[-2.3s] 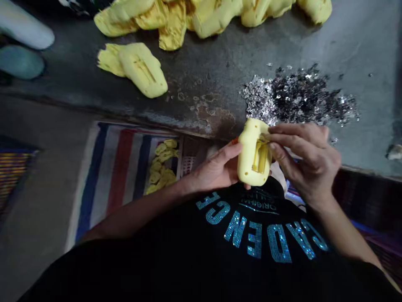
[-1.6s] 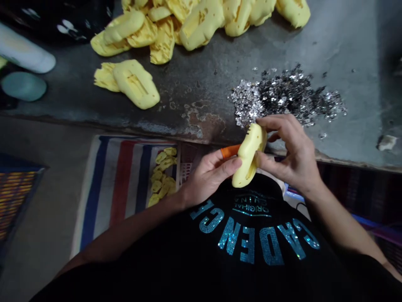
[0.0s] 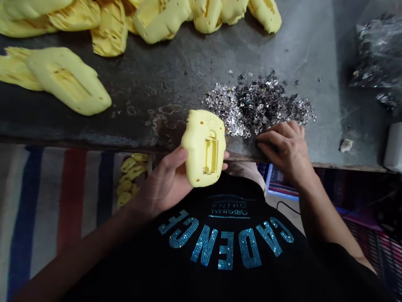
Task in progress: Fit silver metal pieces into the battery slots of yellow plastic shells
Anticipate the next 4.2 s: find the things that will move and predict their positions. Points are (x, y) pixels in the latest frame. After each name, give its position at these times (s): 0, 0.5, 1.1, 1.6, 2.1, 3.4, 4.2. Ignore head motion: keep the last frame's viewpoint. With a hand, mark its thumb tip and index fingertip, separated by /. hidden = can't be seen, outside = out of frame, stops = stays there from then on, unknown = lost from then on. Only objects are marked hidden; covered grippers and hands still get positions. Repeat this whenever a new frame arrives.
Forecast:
yellow plastic shell: (204, 148) (207, 151) (216, 155) (219, 158) (225, 168) (217, 165) (74, 208)
yellow plastic shell: (70, 81) (70, 81) (70, 81) (70, 81) (70, 81) (70, 81) (80, 84)
small silver metal piece: hidden hidden hidden (260, 142) (240, 160) hidden hidden
left hand: (187, 144)/(215, 130) (189, 147)/(217, 134) (205, 151)/(227, 144) (209, 148)/(231, 145) (212, 154)/(243, 162) (203, 186)/(218, 160) (81, 199)/(91, 196)
right hand: (261, 140)/(257, 140) (262, 125)/(258, 129) (267, 129)/(260, 131) (262, 141)/(261, 143) (241, 162)/(241, 162) (223, 161)/(223, 131) (113, 113)/(94, 57)

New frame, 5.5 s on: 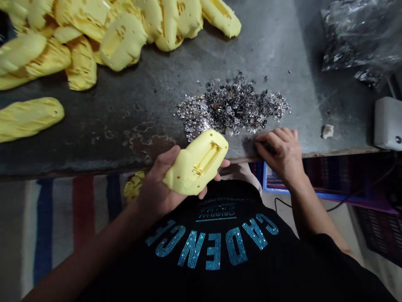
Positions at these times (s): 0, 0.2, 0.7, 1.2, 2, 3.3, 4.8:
yellow plastic shell: (197, 162) (199, 167) (205, 170) (188, 185) (197, 184) (193, 195) (115, 162)
small silver metal piece: hidden (267, 145) (265, 144) (224, 154) (227, 152) hidden hidden
left hand: (182, 141)/(218, 149) (187, 154)/(219, 150) (190, 154)/(227, 154) (189, 164)/(225, 166) (187, 162)/(237, 149) (182, 179)/(214, 152) (140, 192)/(153, 143)
right hand: (257, 142)/(256, 144) (270, 144)/(269, 146) (266, 147)/(265, 148) (231, 158)/(222, 159) (239, 156)/(220, 155) (218, 172)/(216, 153) (222, 152)/(223, 148)

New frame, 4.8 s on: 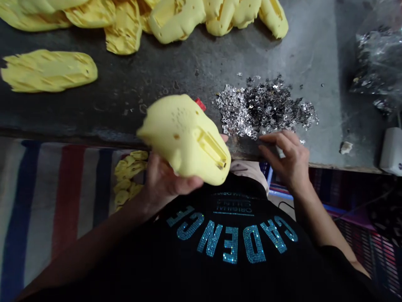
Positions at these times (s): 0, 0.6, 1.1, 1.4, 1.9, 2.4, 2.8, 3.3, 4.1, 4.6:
yellow plastic shell: (185, 139) (230, 153) (240, 164) (240, 167) (240, 168) (246, 171) (247, 164) (253, 168) (246, 175) (247, 174)
small silver metal piece: hidden (265, 151) (254, 156) (252, 159) (257, 162) (257, 161) (257, 161) (257, 164) (258, 169) (257, 167)
left hand: (199, 174)/(203, 127) (222, 140)/(244, 141) (234, 147)/(259, 147) (230, 151)/(255, 150) (231, 154)/(255, 151) (242, 162)/(256, 151) (241, 160)/(251, 147) (253, 195)/(249, 145) (245, 172)/(251, 150) (245, 168)/(252, 155)
right hand: (255, 148)/(255, 145) (266, 155)/(267, 154) (257, 159)/(253, 160) (258, 163)/(250, 164) (264, 164)/(259, 165) (254, 166)/(256, 138) (264, 164)/(265, 167) (256, 167)/(260, 170) (262, 173)/(267, 173) (258, 170)/(266, 172)

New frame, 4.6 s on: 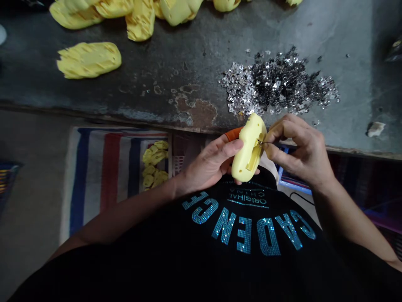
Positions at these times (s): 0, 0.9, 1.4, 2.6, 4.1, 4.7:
yellow plastic shell: (249, 148) (249, 151) (248, 150) (252, 153) (264, 154) (232, 135)
small silver metal piece: (261, 143) (262, 145) (260, 144) (268, 147) hidden hidden
left hand: (244, 137)/(257, 133) (245, 137)/(262, 131) (242, 135)/(260, 134) (244, 138)/(263, 142) (258, 174)/(263, 143) (220, 145)/(234, 110)
right hand: (262, 146)/(270, 148) (265, 150)/(273, 150) (262, 148)/(268, 149) (270, 146)/(275, 152) (264, 154)/(274, 121) (263, 132)/(257, 119)

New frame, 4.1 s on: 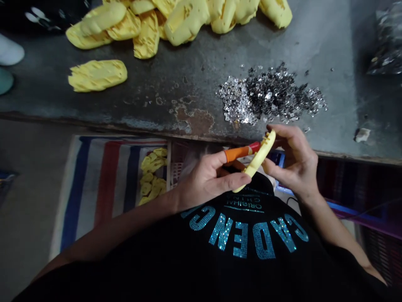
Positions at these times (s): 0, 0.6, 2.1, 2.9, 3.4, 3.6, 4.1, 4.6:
yellow plastic shell: (258, 159) (228, 142) (216, 128) (227, 134) (241, 154) (242, 157) stops
small silver metal piece: hidden hidden hidden (263, 151) (263, 141) (249, 140) (250, 147) (254, 145)
left hand: (251, 178)/(257, 149) (216, 151)/(229, 119) (205, 131)/(220, 115) (216, 139)/(231, 119) (229, 149)/(247, 136) (228, 150)/(249, 142) (230, 149)/(256, 141) (225, 147)/(258, 141)
right hand: (258, 159)/(266, 129) (257, 139)/(251, 127) (258, 139)/(253, 135) (264, 150)/(263, 147) (263, 140)/(263, 142) (249, 142)/(252, 142) (253, 145)/(250, 149) (261, 147)/(254, 145)

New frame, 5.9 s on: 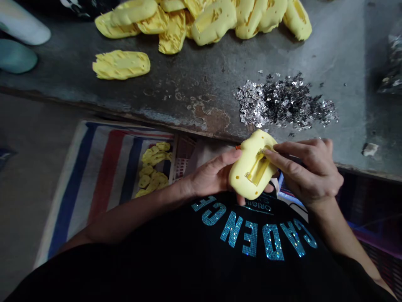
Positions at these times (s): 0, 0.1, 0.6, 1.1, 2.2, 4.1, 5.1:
yellow plastic shell: (214, 22) (214, 22) (214, 22) (214, 22) (214, 22) (263, 138) (263, 146)
small silver metal piece: (261, 153) (261, 153) (272, 153) (266, 155) hidden hidden hidden
left hand: (240, 146)/(272, 153) (241, 146)/(272, 154) (244, 150)/(272, 149) (249, 156)/(271, 147) (249, 169)/(258, 147) (253, 169)/(248, 130) (261, 125)/(276, 134)
right hand: (273, 159)/(261, 153) (274, 161)/(261, 155) (276, 155)/(272, 154) (266, 154)/(273, 160) (259, 155)/(263, 125) (240, 172)/(255, 126) (289, 144)/(290, 141)

